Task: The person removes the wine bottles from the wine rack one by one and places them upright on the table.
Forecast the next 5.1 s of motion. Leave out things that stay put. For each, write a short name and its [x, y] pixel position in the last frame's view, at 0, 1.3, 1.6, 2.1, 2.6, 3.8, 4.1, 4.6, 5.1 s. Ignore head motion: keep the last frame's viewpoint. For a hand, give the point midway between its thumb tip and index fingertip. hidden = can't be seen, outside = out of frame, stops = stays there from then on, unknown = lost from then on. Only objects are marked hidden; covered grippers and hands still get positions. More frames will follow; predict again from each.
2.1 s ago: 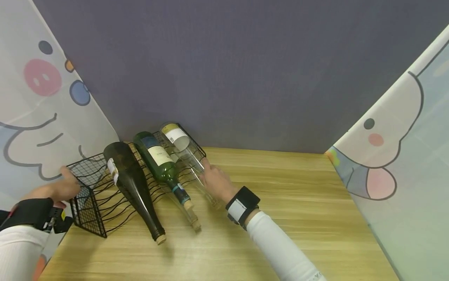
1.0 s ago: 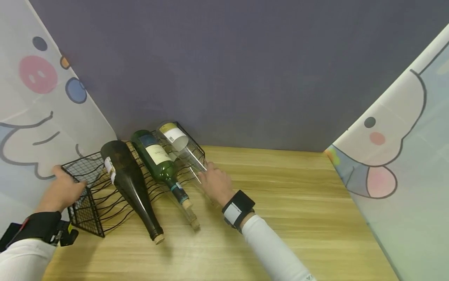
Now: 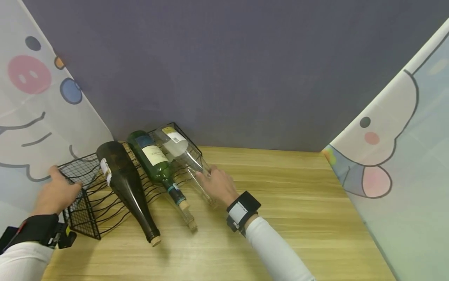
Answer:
clear glass bottle with white and yellow label: [185, 153] [192, 135] [194, 132] [207, 129] [220, 127] [245, 132] [248, 134] [254, 139] [258, 143]
right hand: [201, 176] [209, 162] [213, 159] [225, 157] [237, 155] [259, 159] [262, 160] [266, 164] [271, 168]

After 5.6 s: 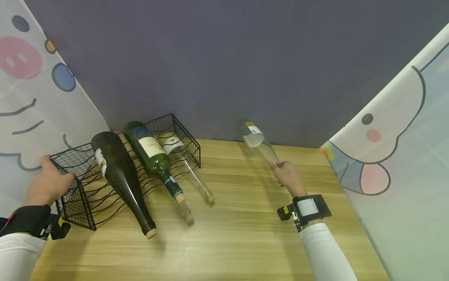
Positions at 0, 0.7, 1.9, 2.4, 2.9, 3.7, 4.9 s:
clear glass bottle with white and yellow label: [260, 144] [263, 151] [259, 155] [259, 150] [262, 146] [267, 148] [257, 153]
right hand: [271, 169] [278, 175] [276, 173] [279, 160] [293, 145] [306, 141] [288, 142]

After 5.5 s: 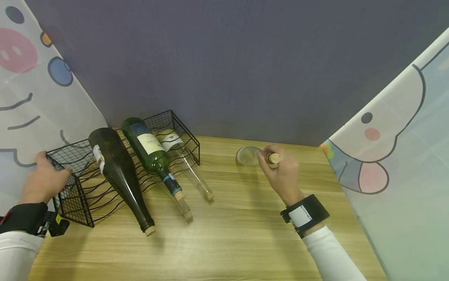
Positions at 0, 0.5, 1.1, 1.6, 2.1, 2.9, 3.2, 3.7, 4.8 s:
clear glass bottle with white and yellow label: [253, 156] [250, 162] [258, 158] [257, 163] [252, 178] [252, 188] [253, 188] [252, 188] [256, 180]
right hand: [264, 152] [251, 164] [265, 151] [265, 148] [261, 152] [253, 167] [255, 173] [254, 178] [261, 173]

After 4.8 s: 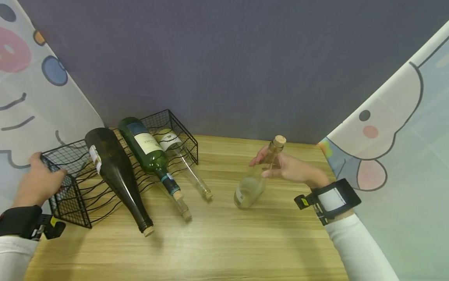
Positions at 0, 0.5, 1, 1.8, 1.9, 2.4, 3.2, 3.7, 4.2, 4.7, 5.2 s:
clear glass bottle with white and yellow label: [255, 180] [257, 177] [262, 167] [269, 157] [270, 156] [276, 152] [289, 147] [303, 150] stops
right hand: [260, 172] [262, 169] [267, 157] [274, 143] [275, 141] [283, 136] [301, 127] [320, 127] [322, 128] [338, 114] [349, 85]

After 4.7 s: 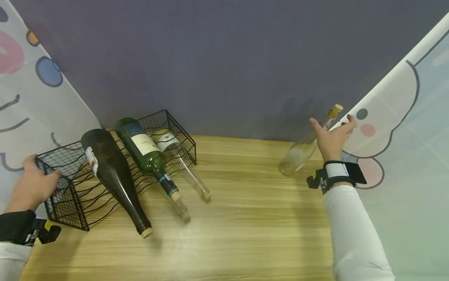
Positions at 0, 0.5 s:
right hand: [335, 113] [346, 84]

